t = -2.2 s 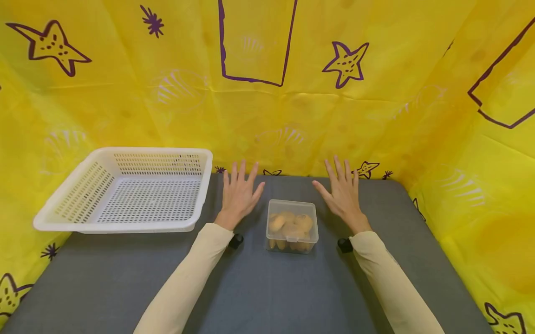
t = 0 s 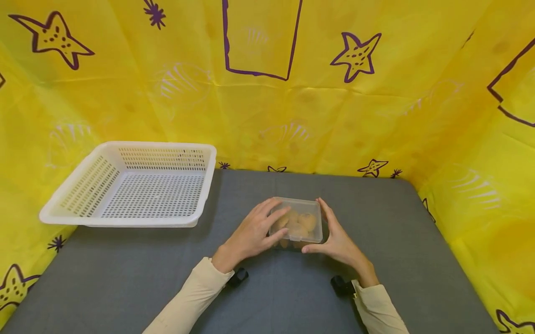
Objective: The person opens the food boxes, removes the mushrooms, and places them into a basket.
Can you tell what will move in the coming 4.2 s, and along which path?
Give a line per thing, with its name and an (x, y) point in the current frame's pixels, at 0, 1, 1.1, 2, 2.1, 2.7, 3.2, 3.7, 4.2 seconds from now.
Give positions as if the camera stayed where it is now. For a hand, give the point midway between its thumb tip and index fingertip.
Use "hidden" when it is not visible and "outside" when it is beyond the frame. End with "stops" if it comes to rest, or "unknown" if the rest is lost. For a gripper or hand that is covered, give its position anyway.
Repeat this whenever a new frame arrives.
left hand: (286, 221) (293, 235) (293, 235) (295, 231) (295, 231) (294, 235) (295, 235) (296, 233) (295, 229)

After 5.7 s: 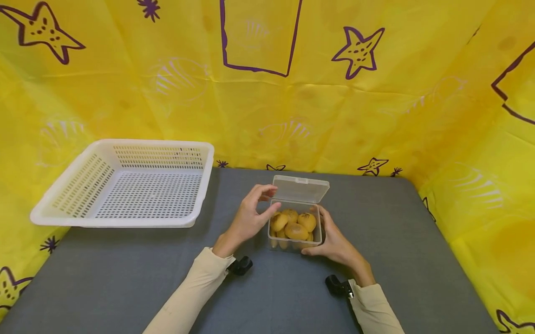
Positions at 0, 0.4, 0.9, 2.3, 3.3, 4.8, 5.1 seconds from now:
tan mushroom with slender stem: (279, 224) (279, 224) (279, 224) (280, 224) (277, 221) (263, 212) (247, 201)
left hand: (275, 199) (276, 197) (278, 201) (283, 224) (277, 215) (259, 213) (242, 203)

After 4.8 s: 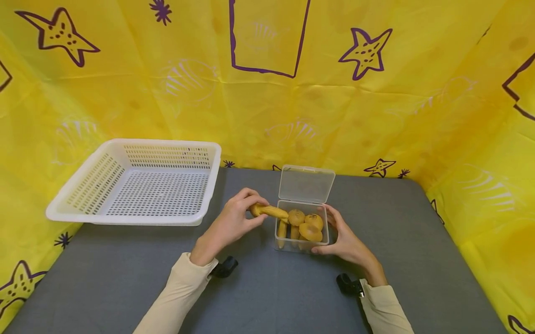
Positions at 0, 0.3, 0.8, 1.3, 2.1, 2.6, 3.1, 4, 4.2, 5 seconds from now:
tan mushroom with slender stem: (268, 212) (253, 200) (226, 189) (204, 186) (181, 192) (179, 198) (181, 202) (179, 208) (173, 208) (173, 208)
left hand: (264, 213) (247, 203) (220, 192) (198, 191) (174, 196) (169, 196) (172, 199) (176, 200) (175, 200) (186, 197)

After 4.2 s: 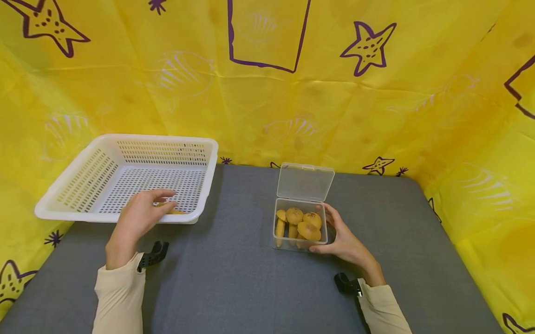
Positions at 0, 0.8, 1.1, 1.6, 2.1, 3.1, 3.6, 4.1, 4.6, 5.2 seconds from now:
tan mushroom with thick stem: (308, 231) (308, 231) (308, 231) (308, 231) (308, 231) (308, 231) (309, 231) (306, 230) (295, 223) (279, 219)
left hand: (170, 198) (182, 195) (189, 194) (207, 198) (228, 204) (286, 223) (307, 233) (309, 232) (296, 221) (276, 214)

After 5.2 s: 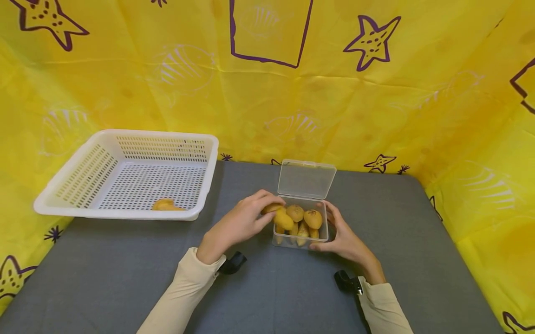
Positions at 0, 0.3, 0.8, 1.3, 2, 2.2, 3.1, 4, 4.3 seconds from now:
tan mushroom with thick stem: (280, 216) (281, 217) (281, 216) (265, 201) (226, 185) (214, 179) (180, 181) (182, 190) (182, 197)
left hand: (277, 211) (274, 215) (276, 214) (260, 199) (217, 184) (204, 179) (170, 179) (173, 187) (175, 191)

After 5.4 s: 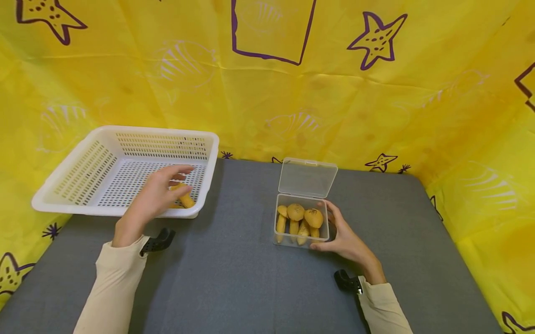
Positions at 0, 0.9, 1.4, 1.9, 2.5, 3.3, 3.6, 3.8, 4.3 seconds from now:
left hand: (187, 179) (233, 191) (264, 200) (291, 208) (311, 218) (317, 225) (317, 225) (315, 222) (308, 220)

